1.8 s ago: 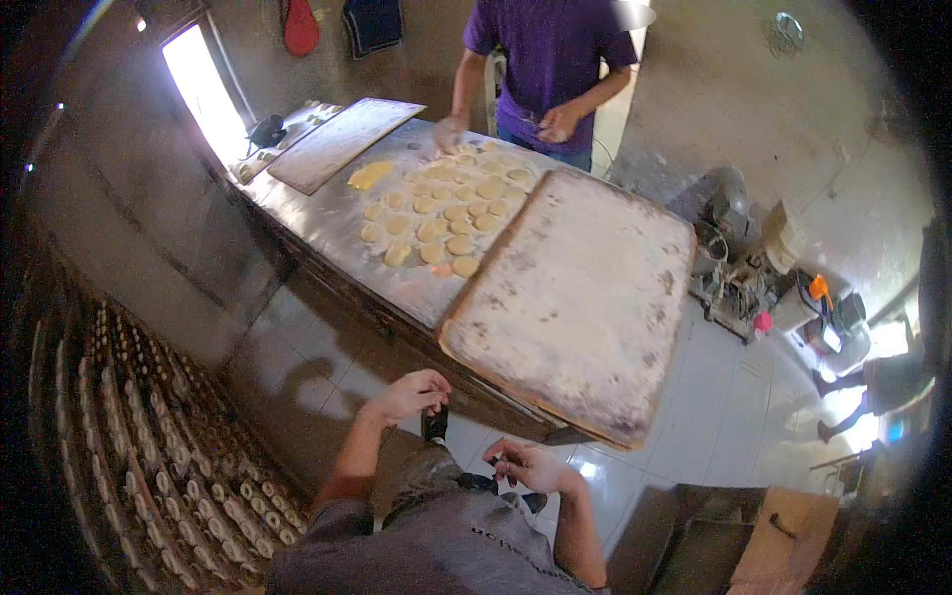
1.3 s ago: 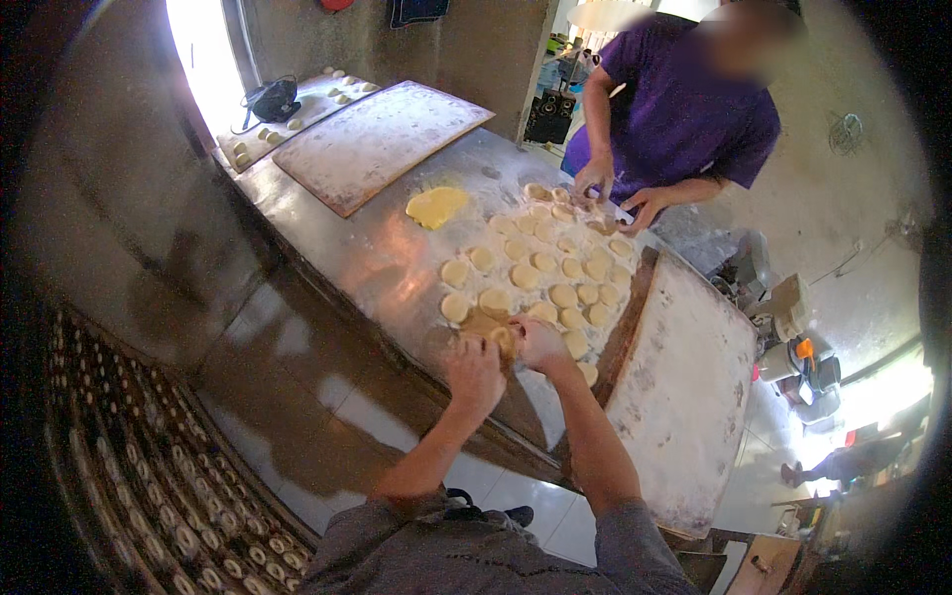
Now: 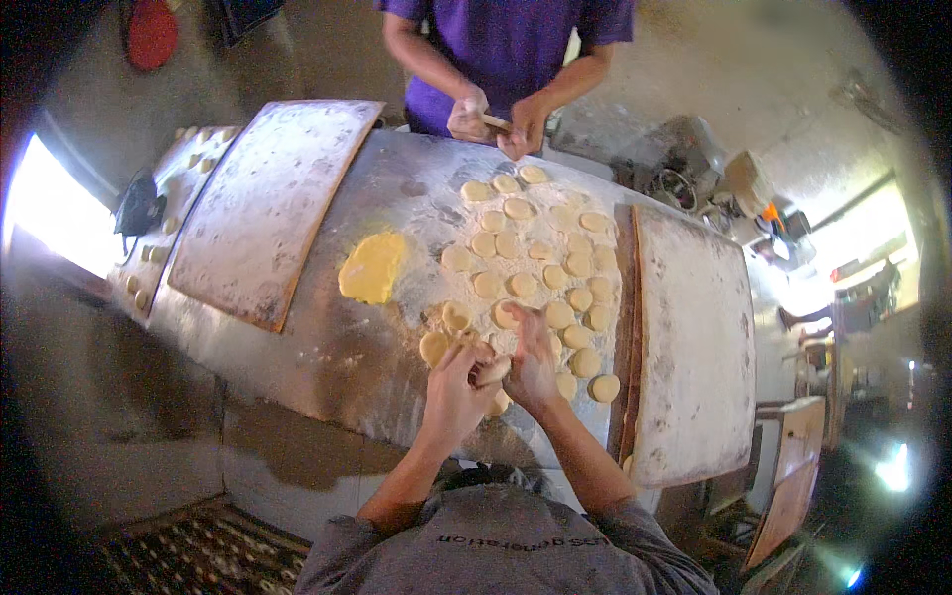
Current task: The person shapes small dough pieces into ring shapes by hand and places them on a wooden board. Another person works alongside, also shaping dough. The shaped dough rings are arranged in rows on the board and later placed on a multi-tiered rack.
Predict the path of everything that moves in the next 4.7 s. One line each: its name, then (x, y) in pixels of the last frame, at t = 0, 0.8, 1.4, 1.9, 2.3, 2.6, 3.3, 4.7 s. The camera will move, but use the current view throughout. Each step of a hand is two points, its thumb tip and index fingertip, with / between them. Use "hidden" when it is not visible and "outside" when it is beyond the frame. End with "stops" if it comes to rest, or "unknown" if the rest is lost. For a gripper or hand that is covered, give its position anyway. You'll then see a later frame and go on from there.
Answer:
small dough piece: (495, 370) (620, 427) (708, 461) (656, 451) (660, 452) (657, 460) stops
small dough piece: hidden hidden hidden (583, 362) (583, 362) (577, 337) (509, 370) (694, 432)
left hand: (493, 375)/(484, 354) (593, 400)/(584, 392) (681, 437)/(679, 430) (634, 458)/(634, 420) (632, 462)/(638, 426) (554, 426)/(537, 396) (502, 386)/(493, 377) (671, 403)/(670, 399)
right hand: (500, 345)/(509, 309) (640, 390)/(613, 368) (708, 447)/(696, 416) (647, 451)/(677, 410) (655, 447)/(680, 406) (557, 365)/(561, 347) (513, 381)/(520, 357) (717, 409)/(695, 375)

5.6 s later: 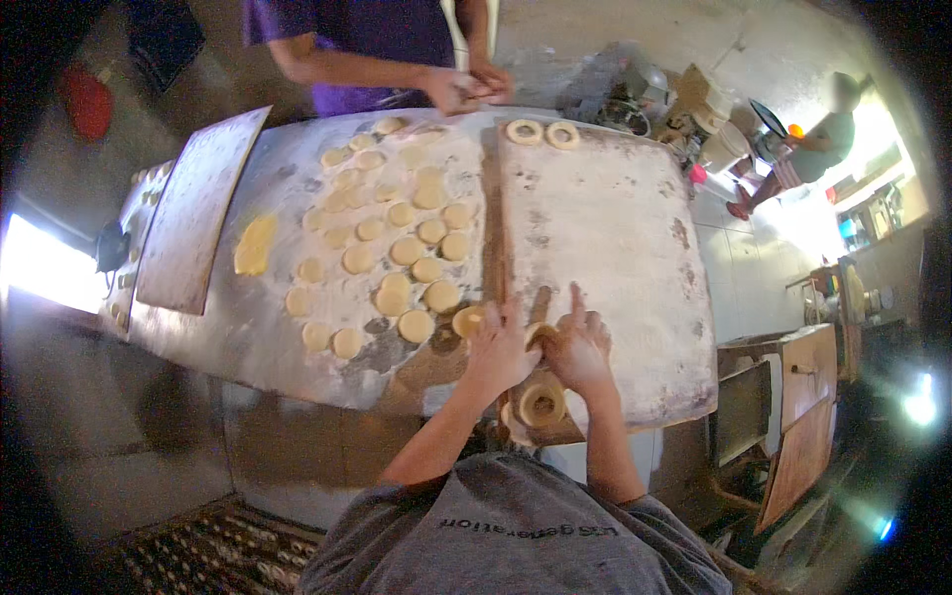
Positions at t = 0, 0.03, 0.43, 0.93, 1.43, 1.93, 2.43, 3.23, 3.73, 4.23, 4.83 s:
small dough piece: hidden hidden hidden (287, 283) (296, 300) (440, 318) (543, 317) (529, 281) (537, 287) stops
small dough piece: hidden hidden hidden hidden hidden (298, 299) (298, 299) (298, 299) (296, 291) (266, 303) (315, 303)
left hand: (534, 351)/(513, 292) (534, 352)/(511, 293) (369, 340)/(348, 314) (308, 293)/(305, 287) (319, 302)/(294, 265) (417, 297)/(428, 286) (521, 283)/(521, 272) (519, 293)/(507, 243) (302, 324)/(288, 311) (298, 313)/(293, 303) (313, 296)/(320, 281)
right hand: (549, 341)/(573, 292) (549, 343)/(571, 294) (365, 293)/(364, 284) (317, 289)/(312, 268) (332, 278)/(329, 261) (471, 276)/(440, 249) (577, 293)/(537, 249) (534, 281)/(541, 274) (316, 288)/(327, 273) (301, 285)/(294, 246) (325, 299)/(322, 272)

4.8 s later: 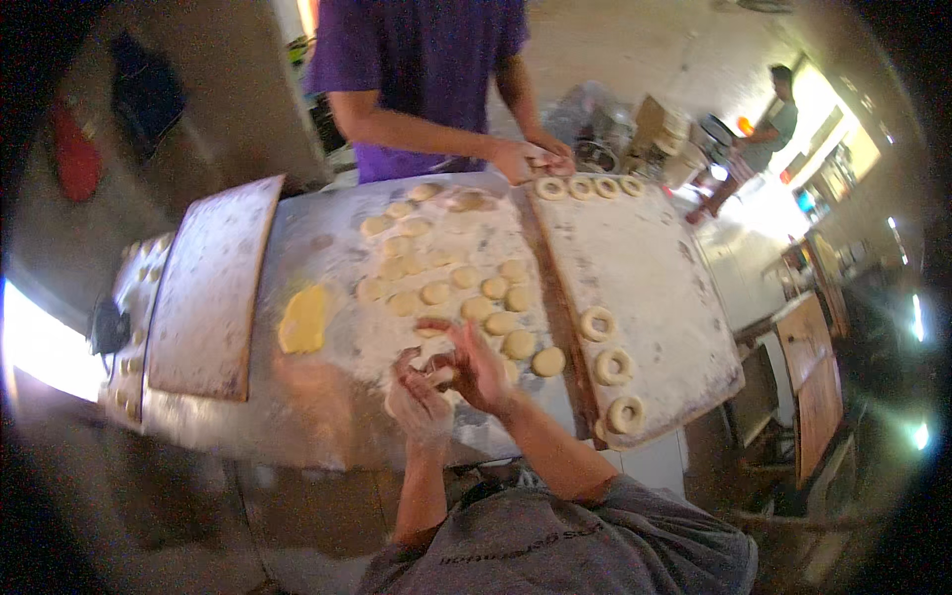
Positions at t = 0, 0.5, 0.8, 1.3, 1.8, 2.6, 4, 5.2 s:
small dough piece: (436, 372) (621, 342) (681, 356) (648, 350) stops
small dough piece: hidden (439, 403) (439, 403) (439, 403) (439, 403) (423, 390) (660, 392) (659, 403)
left hand: (414, 369)/(409, 353) (584, 339)/(587, 327) (649, 338)/(645, 321) (632, 339)/(619, 300) (539, 400)/(520, 375) (417, 402)/(401, 377) (663, 362)/(642, 337) (400, 423)/(391, 416)
right hand: (428, 369)/(413, 344) (631, 322)/(594, 301) (693, 326)/(656, 302) (646, 341)/(664, 306) (537, 370)/(535, 357) (415, 378)/(412, 339) (670, 369)/(681, 349) (408, 414)/(400, 392)

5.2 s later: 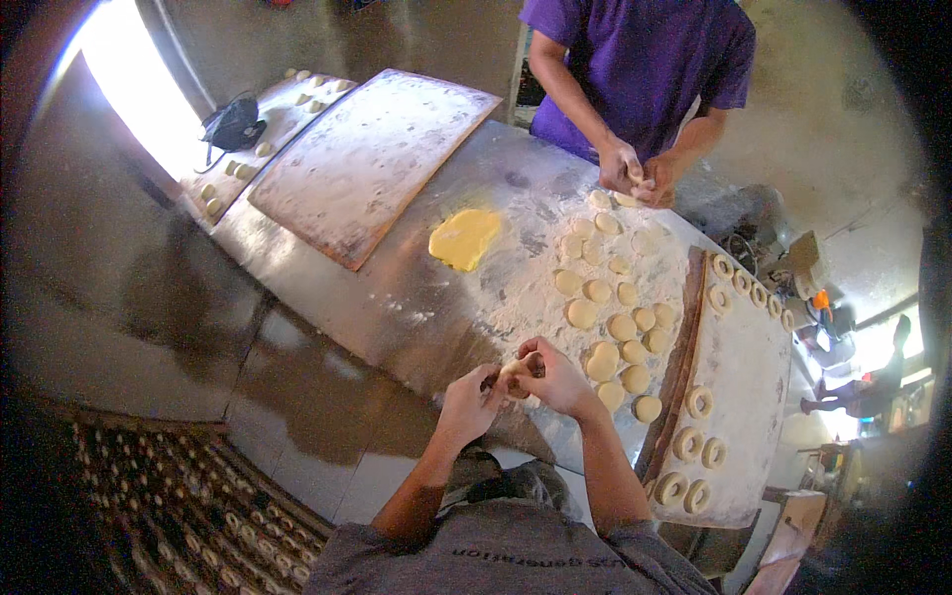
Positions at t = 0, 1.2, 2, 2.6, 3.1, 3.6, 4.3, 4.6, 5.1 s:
small dough piece: (515, 372) (668, 460) (715, 503) stops
small dough piece: hidden hidden hidden hidden (637, 386) (628, 393) (726, 480) (756, 486) (736, 470)
left hand: (506, 384)/(498, 372) (676, 432)/(666, 426) (728, 476)/(743, 444) (643, 436)/(647, 407) (623, 392)/(616, 371) (620, 387)/(615, 354) (722, 452)/(714, 449) (745, 462)/(743, 458) (759, 443)/(752, 414)
right hand: (516, 380)/(520, 356) (737, 447)/(723, 416) (731, 491)/(756, 485) (666, 420)/(666, 409) (626, 402)/(643, 382) (634, 409)/(631, 374) (734, 463)/(729, 429) (773, 484)/(762, 449) (760, 443)/(757, 440)

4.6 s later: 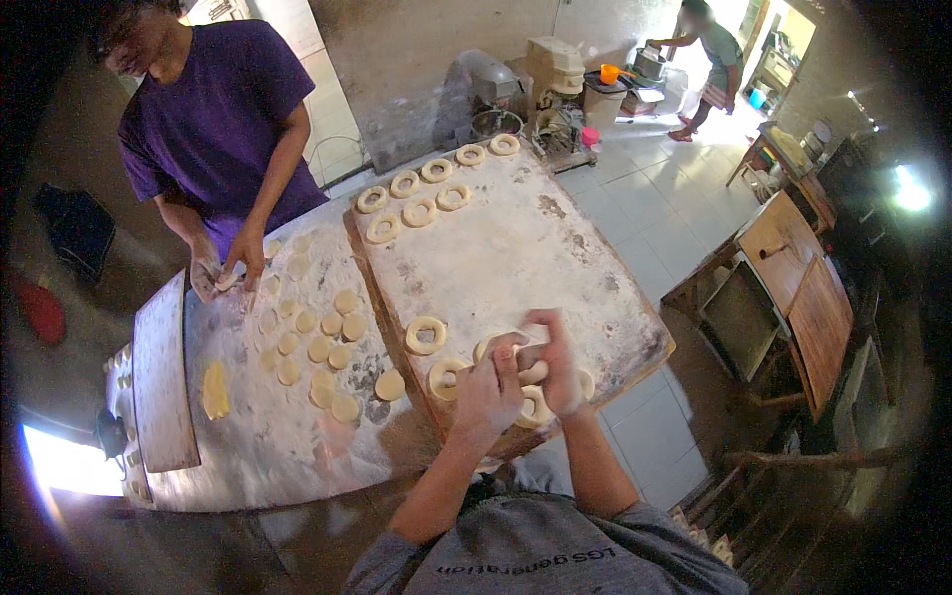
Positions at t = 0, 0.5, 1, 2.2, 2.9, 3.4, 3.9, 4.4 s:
small dough piece: (531, 372) (555, 342) (548, 333) stops
small dough piece: hidden hidden hidden (272, 426) (362, 412) (573, 388) (635, 373) (616, 341)
left hand: (506, 352)/(519, 340) (554, 291)/(522, 272) (525, 331)/(512, 292) (279, 423)/(267, 413) (345, 397)/(362, 388) (541, 356)/(547, 352) (635, 342)/(615, 330) (606, 354)/(600, 312)
right hand: (549, 351)/(516, 318) (560, 287)/(582, 274) (550, 331)/(574, 284) (277, 405)/(273, 372) (355, 394)/(347, 350) (563, 375)/(553, 326) (670, 352)/(640, 315) (613, 363)/(644, 318)

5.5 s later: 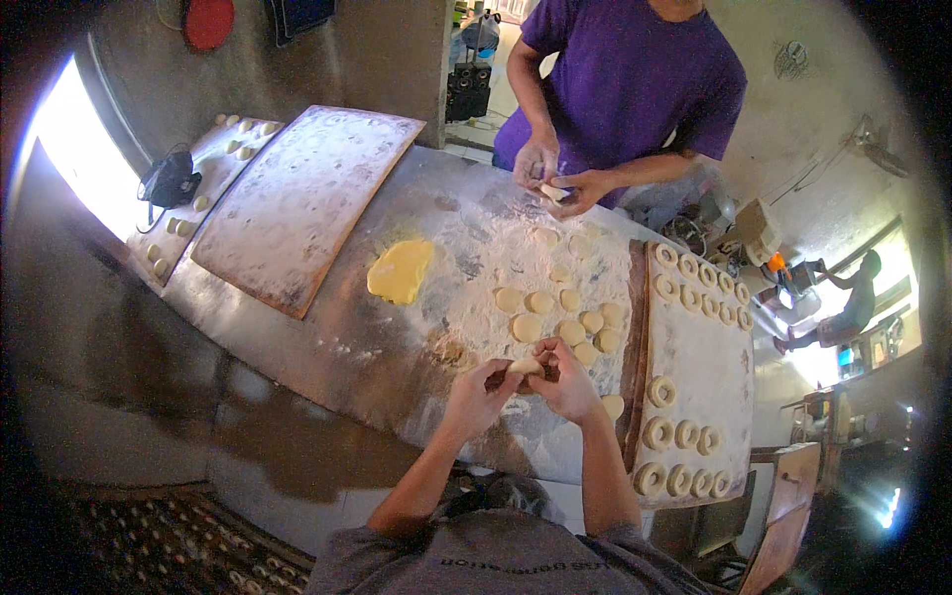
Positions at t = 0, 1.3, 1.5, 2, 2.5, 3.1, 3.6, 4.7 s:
small dough piece: (524, 366) (701, 452) (727, 481) (713, 480) (727, 444) (740, 482) stops
small dough piece: hidden hidden hidden hidden hidden (509, 333) (519, 337) (727, 435)
left hand: (514, 380)/(509, 364) (711, 422)/(701, 423) (754, 457)/(742, 453) (735, 472)/(741, 443) (725, 434)/(729, 407) (505, 348)/(496, 338) (510, 340)/(509, 313) (733, 423)/(729, 419)
right hand: (526, 375)/(535, 353) (736, 440)/(727, 416) (771, 481)/(762, 453) (734, 478)/(749, 479) (729, 438)/(743, 421) (515, 341)/(524, 329) (524, 348)/(527, 315) (755, 421)/(735, 397)

